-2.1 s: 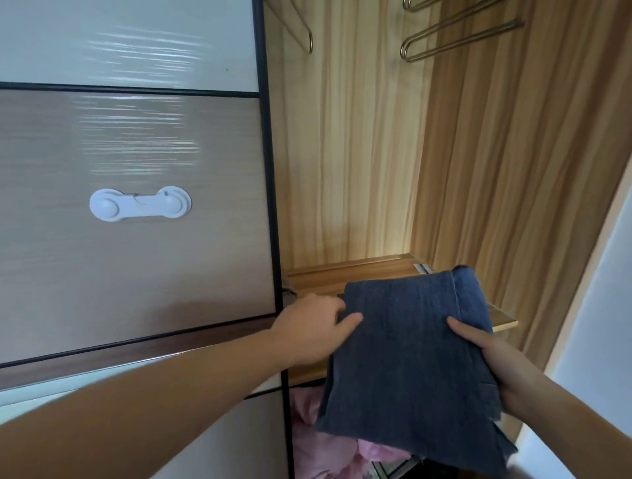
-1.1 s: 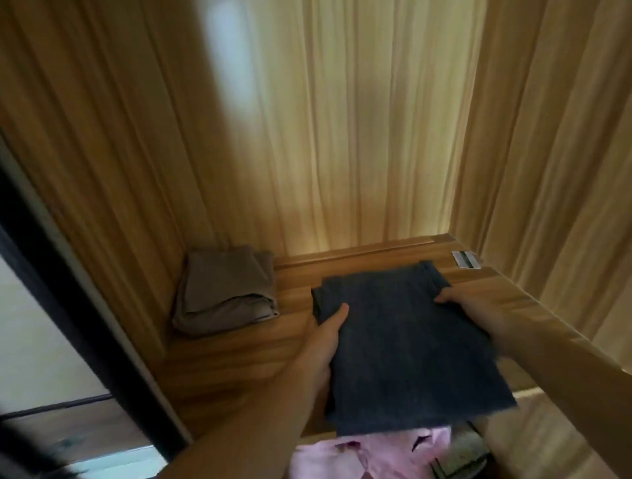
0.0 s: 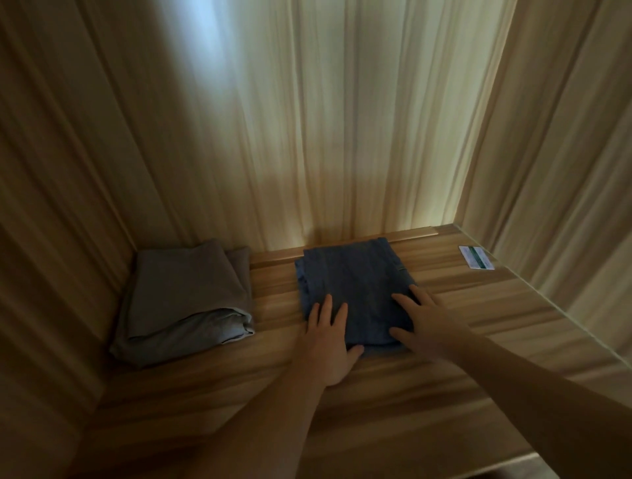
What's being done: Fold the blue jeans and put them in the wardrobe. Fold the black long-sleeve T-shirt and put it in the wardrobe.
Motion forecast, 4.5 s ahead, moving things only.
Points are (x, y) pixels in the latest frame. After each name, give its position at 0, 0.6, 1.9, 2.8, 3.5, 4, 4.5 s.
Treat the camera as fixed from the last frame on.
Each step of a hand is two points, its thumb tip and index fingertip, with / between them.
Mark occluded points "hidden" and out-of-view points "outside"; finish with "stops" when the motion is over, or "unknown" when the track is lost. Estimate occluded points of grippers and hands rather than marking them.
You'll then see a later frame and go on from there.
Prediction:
folded blue jeans: (357, 291) (352, 313) hidden hidden hidden hidden hidden
left hand: (363, 341)/(343, 298) (432, 351)/(431, 329) unknown
right hand: (389, 327)/(393, 290) (600, 428)/(594, 359) unknown

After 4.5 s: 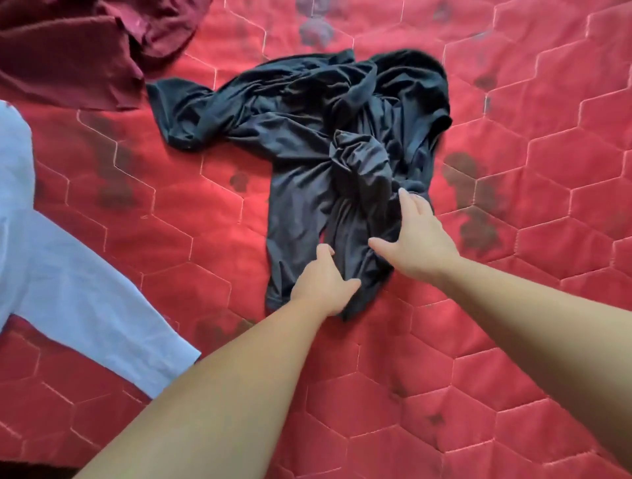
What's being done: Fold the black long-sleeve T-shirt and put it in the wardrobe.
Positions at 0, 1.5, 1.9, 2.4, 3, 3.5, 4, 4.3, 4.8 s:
black long-sleeve T-shirt: (341, 163) (382, 223) (411, 229) (425, 234) (502, 266) outside hidden hidden hidden
left hand: (353, 278)/(332, 250) (361, 276)/(367, 257) (421, 298)/(417, 242) (517, 289)/(524, 235) outside unknown
right hand: (372, 239)/(400, 193) (491, 258)/(487, 245) (568, 286)/(569, 292) (577, 334)/(579, 268) (612, 328)/(609, 323) unknown

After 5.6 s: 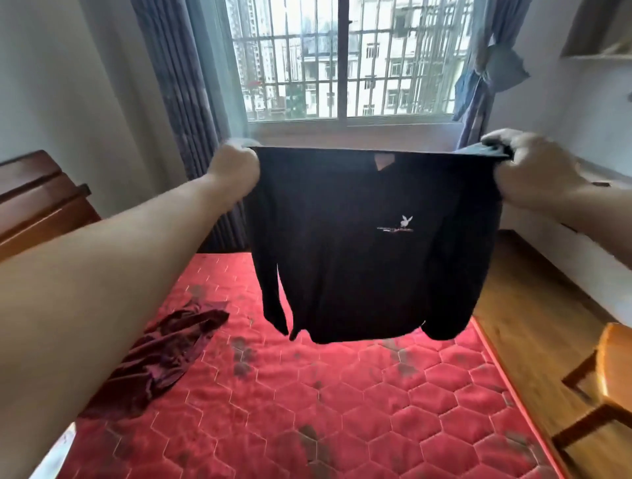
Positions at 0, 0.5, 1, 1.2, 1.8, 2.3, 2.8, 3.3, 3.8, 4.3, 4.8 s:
black long-sleeve T-shirt: (370, 247) (360, 384) outside outside outside outside outside outside outside (351, 458) (353, 466)
left hand: (246, 160)/(263, 156) (295, 455)/(284, 453) outside outside outside outside (406, 436)/(405, 415) (394, 421)/(385, 400) (340, 400)/(334, 386) (327, 383)/(317, 367) (413, 449)/(410, 428)
right hand: (492, 167)/(475, 145) (443, 456)/(446, 455) outside outside outside outside outside/(439, 478) (402, 385)/(413, 382) (380, 388)/(385, 375) (371, 391)/(377, 372) (439, 415)/(447, 395)

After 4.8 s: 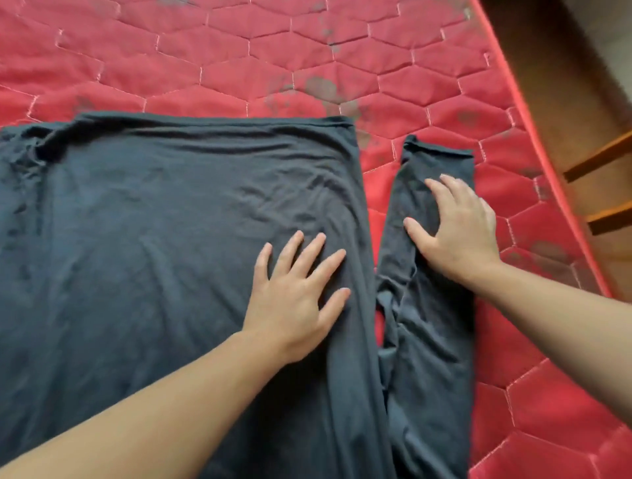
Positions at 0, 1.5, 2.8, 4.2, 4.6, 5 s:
black long-sleeve T-shirt: (188, 336) (202, 429) (202, 356) (196, 315) (180, 300) (188, 306)
left hand: (344, 286)/(343, 244) (322, 310)/(313, 273) (237, 250)/(226, 206) (186, 223)/(161, 185) stops
right hand: (408, 217)/(429, 181) (342, 361)/(366, 340) (352, 232)/(353, 197) (225, 144)/(247, 160) (211, 125)/(216, 103) (178, 132)/(187, 134)

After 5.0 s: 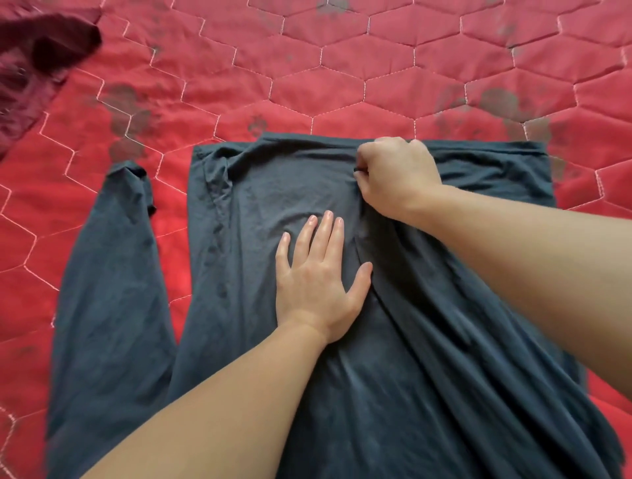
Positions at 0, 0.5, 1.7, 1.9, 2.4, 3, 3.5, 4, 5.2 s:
black long-sleeve T-shirt: (375, 356) (351, 374) outside (336, 421) (338, 401) (351, 377) (350, 381) (354, 368) (364, 355)
left hand: (364, 261)/(335, 215) (318, 292)/(314, 234) (225, 439)/(246, 385) (211, 333)/(235, 313) (225, 316)/(233, 269) (293, 320)/(286, 278) (264, 312)/(260, 325) (252, 308)/(251, 325) (252, 299)/(243, 331)
right hand: (357, 161)/(361, 162) (358, 259)/(360, 217) (209, 261)/(197, 276) (363, 286)/(350, 288) (347, 203)/(336, 204) (386, 223)/(361, 205) (403, 194)/(374, 194) (409, 204)/(394, 199) (403, 168)/(400, 161)

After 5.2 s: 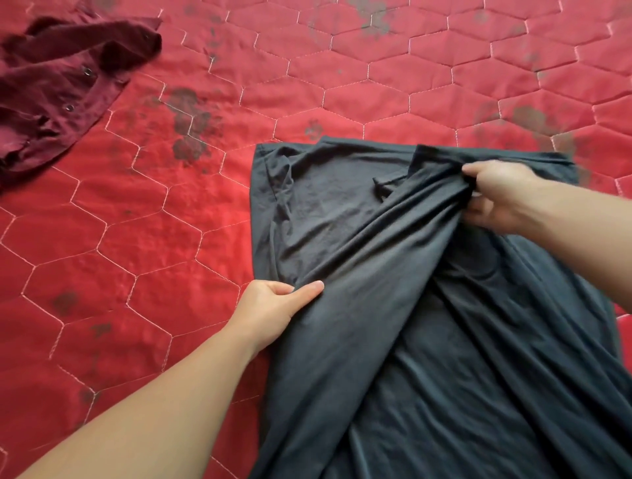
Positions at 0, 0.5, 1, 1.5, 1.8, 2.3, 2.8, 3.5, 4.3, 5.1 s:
black long-sleeve T-shirt: (430, 331) (435, 384) (453, 441) (457, 468) (461, 441) (441, 429) (410, 342) outside outside (429, 348)
left hand: (323, 281)/(310, 311) (317, 318)/(304, 329) (283, 356)/(274, 355) (268, 346)/(271, 357) (269, 348)/(262, 358) (286, 353)/(248, 369) (233, 236)/(229, 251) outside outside (317, 203)/(329, 205)
right hand: (454, 170)/(450, 163) (403, 326)/(400, 347) outside outside (374, 456)/(360, 463) outside (317, 338)/(334, 377) outside outside (562, 219)/(543, 216)

